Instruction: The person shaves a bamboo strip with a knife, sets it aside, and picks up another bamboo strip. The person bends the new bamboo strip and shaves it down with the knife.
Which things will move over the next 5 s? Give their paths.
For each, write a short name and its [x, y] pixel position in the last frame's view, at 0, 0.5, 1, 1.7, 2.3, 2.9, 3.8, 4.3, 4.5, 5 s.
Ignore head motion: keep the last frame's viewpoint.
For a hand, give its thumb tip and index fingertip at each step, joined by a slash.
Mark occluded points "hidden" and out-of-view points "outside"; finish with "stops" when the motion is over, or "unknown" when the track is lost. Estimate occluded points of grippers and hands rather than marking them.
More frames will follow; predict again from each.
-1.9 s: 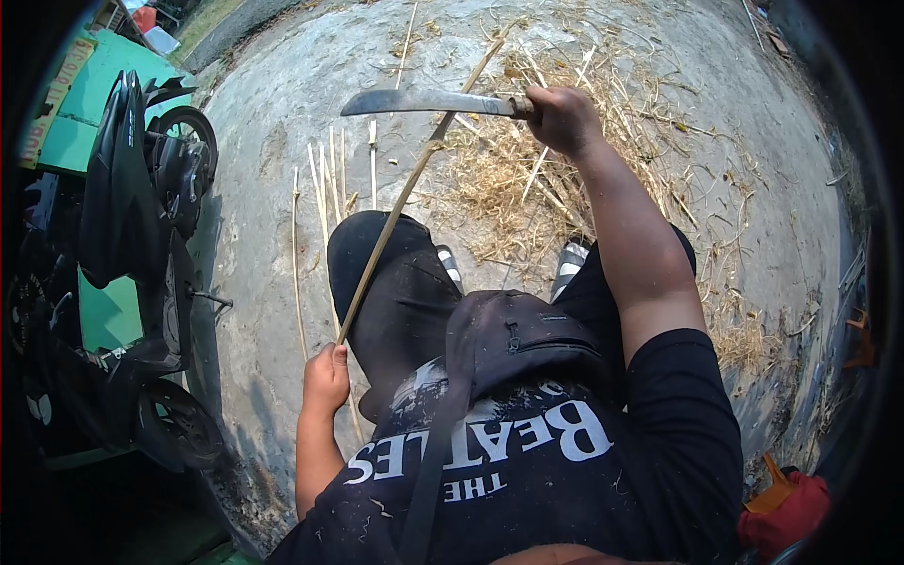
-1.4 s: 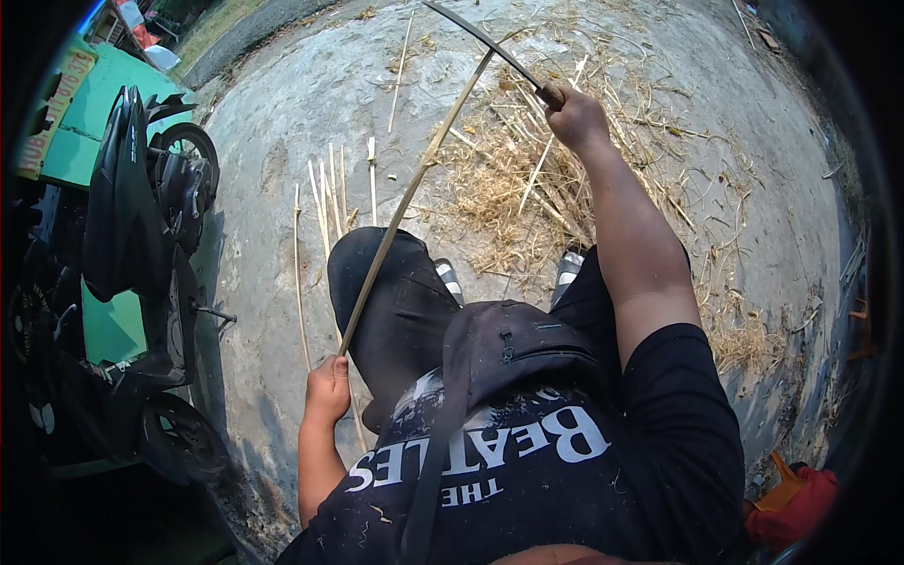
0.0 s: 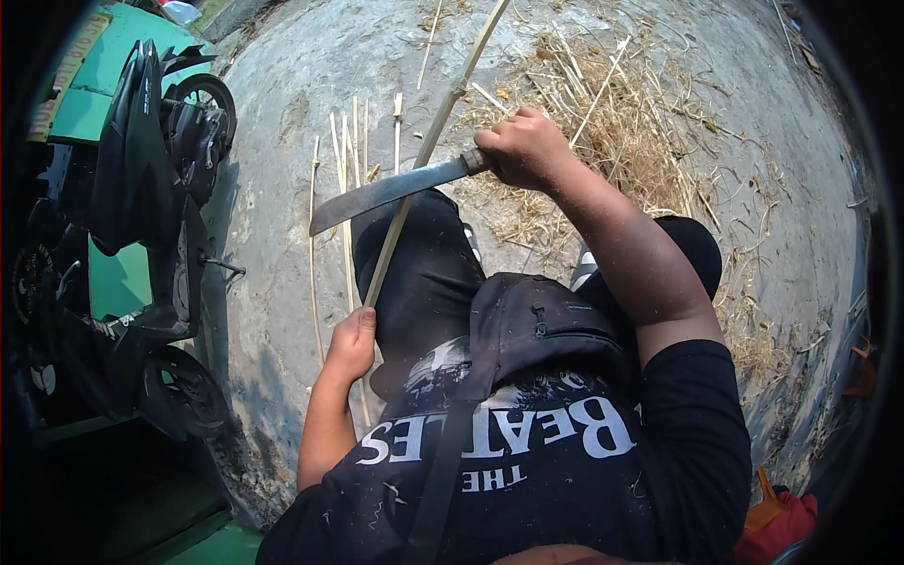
long knife with wooden handle: [404, 185] [449, 91] [448, 94] [454, 87] [398, 207] [421, 139] [411, 144] [404, 176] [437, 121] [471, 89]
long bamboo strip: [425, 150] [437, 137] [434, 138] [435, 129] [431, 146] [427, 158] [425, 166] [437, 164] [433, 161] [445, 166]
left hand: [370, 307]/[373, 328] [377, 300]/[378, 321] [376, 300]/[383, 312] [378, 307]/[374, 310] [374, 315]/[374, 331] [373, 308]/[367, 325] [374, 319]/[364, 334] [374, 318]/[362, 331] [377, 310]/[366, 324] [370, 314]/[358, 327]
right hand: [489, 152]/[495, 148] [523, 122]/[535, 122] [523, 124]/[533, 122] [526, 117]/[534, 115] [483, 176]/[488, 171] [508, 157]/[508, 150] [502, 150]/[504, 146] [498, 162]/[499, 159] [516, 147]/[518, 144] [537, 125]/[541, 123]

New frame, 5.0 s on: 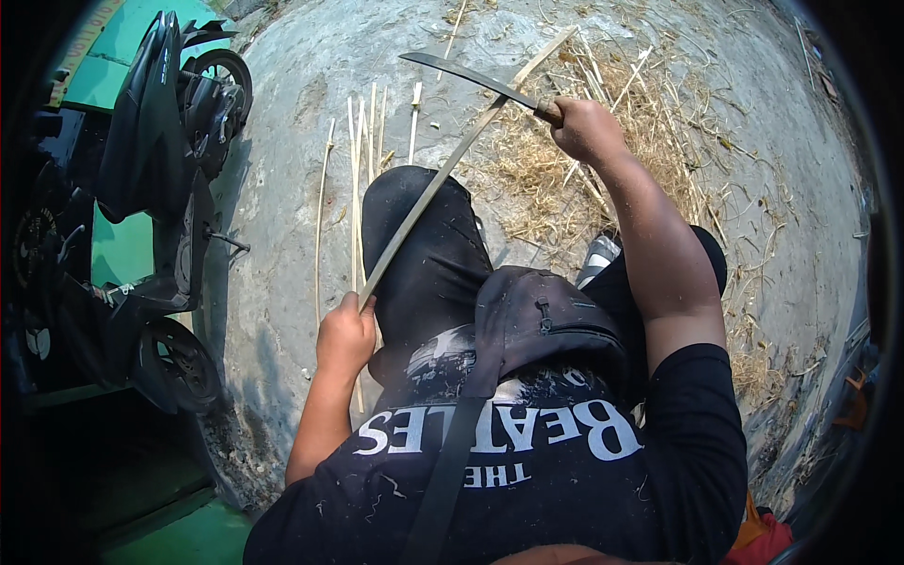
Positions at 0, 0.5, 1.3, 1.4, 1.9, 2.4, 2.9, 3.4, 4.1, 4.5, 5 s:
long knife with wooden handle: [487, 82] [426, 142] [474, 77] [462, 91] [438, 125] [409, 166] [430, 119] [440, 109] [437, 113] [436, 116] [422, 134]
long bamboo strip: [456, 155] [451, 155] [451, 144] [452, 144] [454, 147] [444, 148] [448, 148] [445, 140] [449, 135] [451, 135] [453, 148]
right hand: [551, 122]/[555, 120] [519, 142]/[524, 138] [538, 125]/[541, 123] [540, 126]/[545, 126] [529, 135]/[532, 132] [501, 148]/[504, 148] [519, 137]/[522, 134] [529, 132]/[531, 128] [521, 143]/[531, 130] [527, 140]/[532, 132] [512, 146]/[518, 141]

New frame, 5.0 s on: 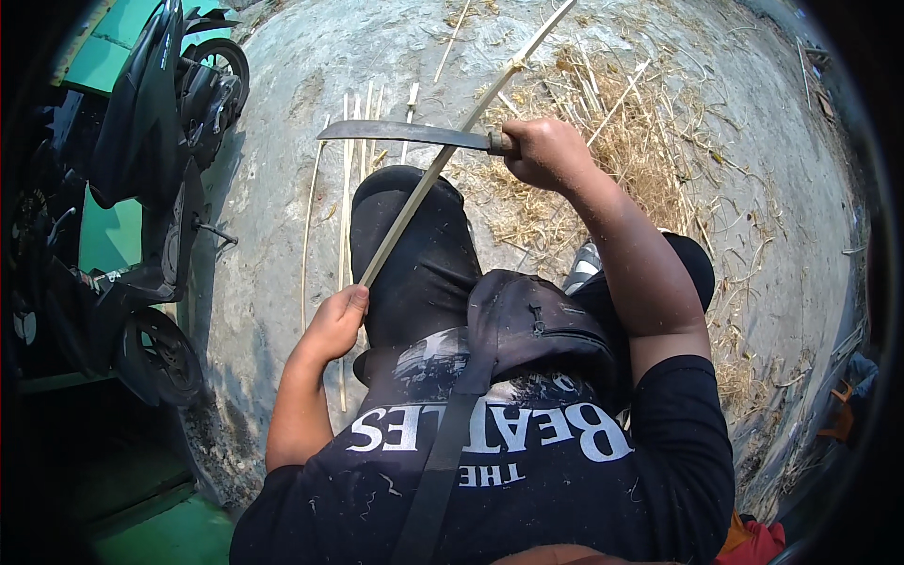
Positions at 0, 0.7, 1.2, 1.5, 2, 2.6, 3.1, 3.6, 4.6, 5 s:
long knife with wooden handle: [421, 133] [428, 125] [407, 158] [443, 107] [449, 102] [426, 129] [466, 88] [456, 99] [489, 77] [487, 74]
long bamboo strip: [451, 148] [442, 144] [446, 143] [449, 135] [456, 135] [450, 147] [449, 141] [452, 143] [463, 137] [475, 136]
left hand: [364, 285]/[363, 312] [366, 284]/[365, 312] [367, 289]/[365, 312] [363, 287]/[362, 313] [365, 289]/[361, 310] [368, 291]/[360, 305] [367, 285]/[363, 302] [369, 286]/[359, 299] [365, 289]/[352, 302] [374, 280]/[360, 293]
right hand: [509, 150]/[515, 145] [515, 142]/[519, 142] [505, 151]/[506, 147] [528, 135]/[529, 133] [534, 132]/[538, 128] [518, 154]/[514, 147] [532, 141]/[527, 133] [532, 139]/[528, 135] [559, 127]/[555, 121] [549, 130]/[543, 123]

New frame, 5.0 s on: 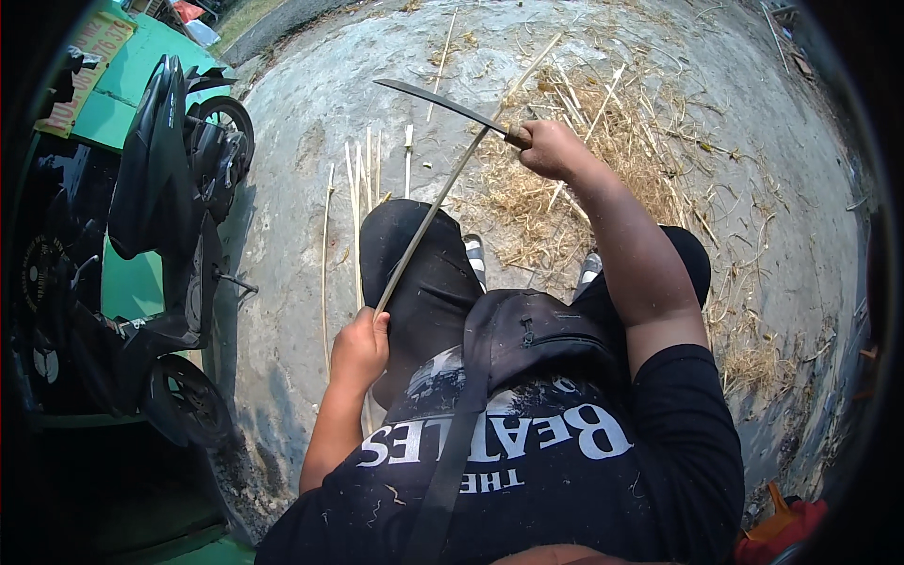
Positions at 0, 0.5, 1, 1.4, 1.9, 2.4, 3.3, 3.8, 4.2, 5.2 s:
long knife with wooden handle: [459, 109] [474, 101] [416, 159] [448, 123] [423, 161] [395, 207] [428, 133] [426, 160] [459, 113] [398, 219]
long bamboo strip: [458, 168] [453, 173] [436, 170] [450, 168] [443, 177] [437, 173] [435, 170] [442, 183] [458, 188] [449, 176]
right hand: [524, 151]/[518, 145] [533, 146]/[531, 142] [502, 178]/[497, 173] [524, 152]/[522, 146] [512, 171]/[505, 165] [484, 196]/[484, 187] [506, 164]/[504, 159] [510, 167]/[507, 161] [524, 156]/[524, 149] [480, 195]/[485, 189]

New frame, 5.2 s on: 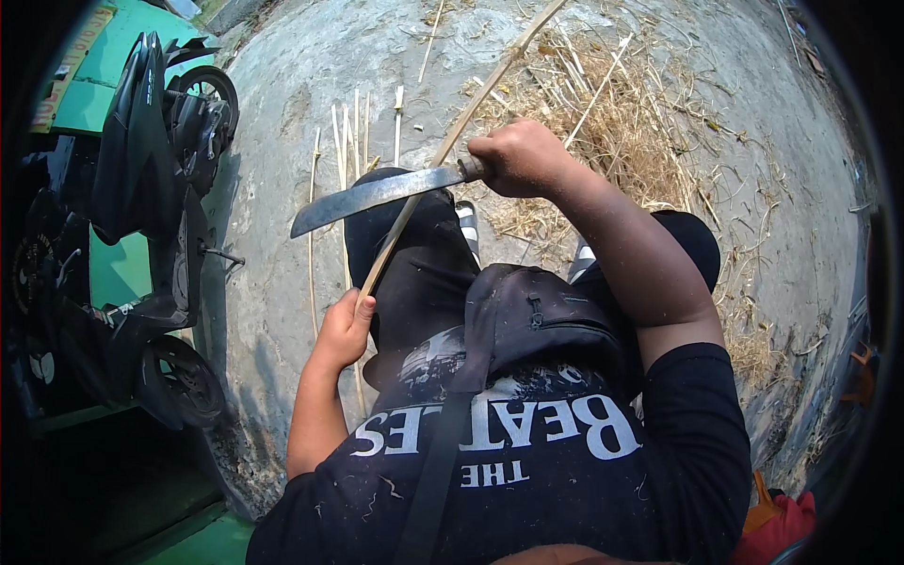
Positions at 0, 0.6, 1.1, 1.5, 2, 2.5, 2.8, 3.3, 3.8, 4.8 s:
long knife with wooden handle: [391, 188] [407, 136] [454, 68] [443, 78] [450, 77] [460, 62] [387, 160] [387, 185] [387, 187] [393, 171]
long bamboo strip: [449, 141] [431, 149] [437, 138] [435, 136] [432, 132] [432, 134] [429, 137] stops
left hand: [373, 298]/[364, 313] [367, 292]/[372, 309] [364, 287]/[370, 310] [365, 288]/[372, 311] [365, 286]/[369, 312] [362, 286]/[366, 316] [361, 289]/[366, 316] [359, 284]/[365, 317] [361, 287]/[367, 317] [364, 289]/[366, 316]
right hand: [482, 164]/[489, 158] [506, 140]/[504, 133] [523, 121]/[517, 113] [519, 124]/[518, 118] [519, 127]/[518, 123] [528, 118]/[525, 116] [483, 152]/[484, 144] [483, 157]/[484, 150] [485, 162]/[482, 153] [494, 143]/[492, 136]

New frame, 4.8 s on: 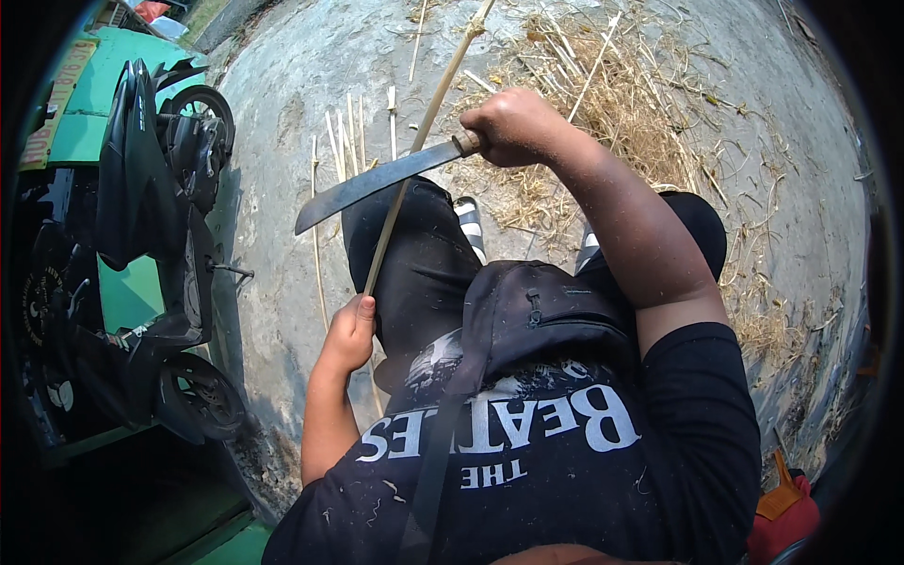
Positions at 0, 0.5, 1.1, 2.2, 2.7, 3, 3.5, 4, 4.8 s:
long knife with wooden handle: [386, 175] [388, 185] [431, 52] [378, 169] [388, 135] [370, 175] [399, 90] [399, 102] [371, 160]
long bamboo strip: [418, 141] [423, 133] [422, 139] [413, 134] [410, 155] [409, 151] [412, 160] [416, 154] [404, 169]
left hand: [367, 296]/[372, 322] [366, 295]/[369, 320] [372, 300]/[374, 316] [363, 296]/[365, 315] stops
right hand: [485, 137]/[482, 131] [481, 140]/[481, 135] [500, 103]/[510, 83] [466, 154]/[472, 135] [481, 132]/[485, 124] [469, 145]/[471, 139] [486, 118]/[486, 112] [484, 124]/[486, 119] [465, 143]/[468, 139]

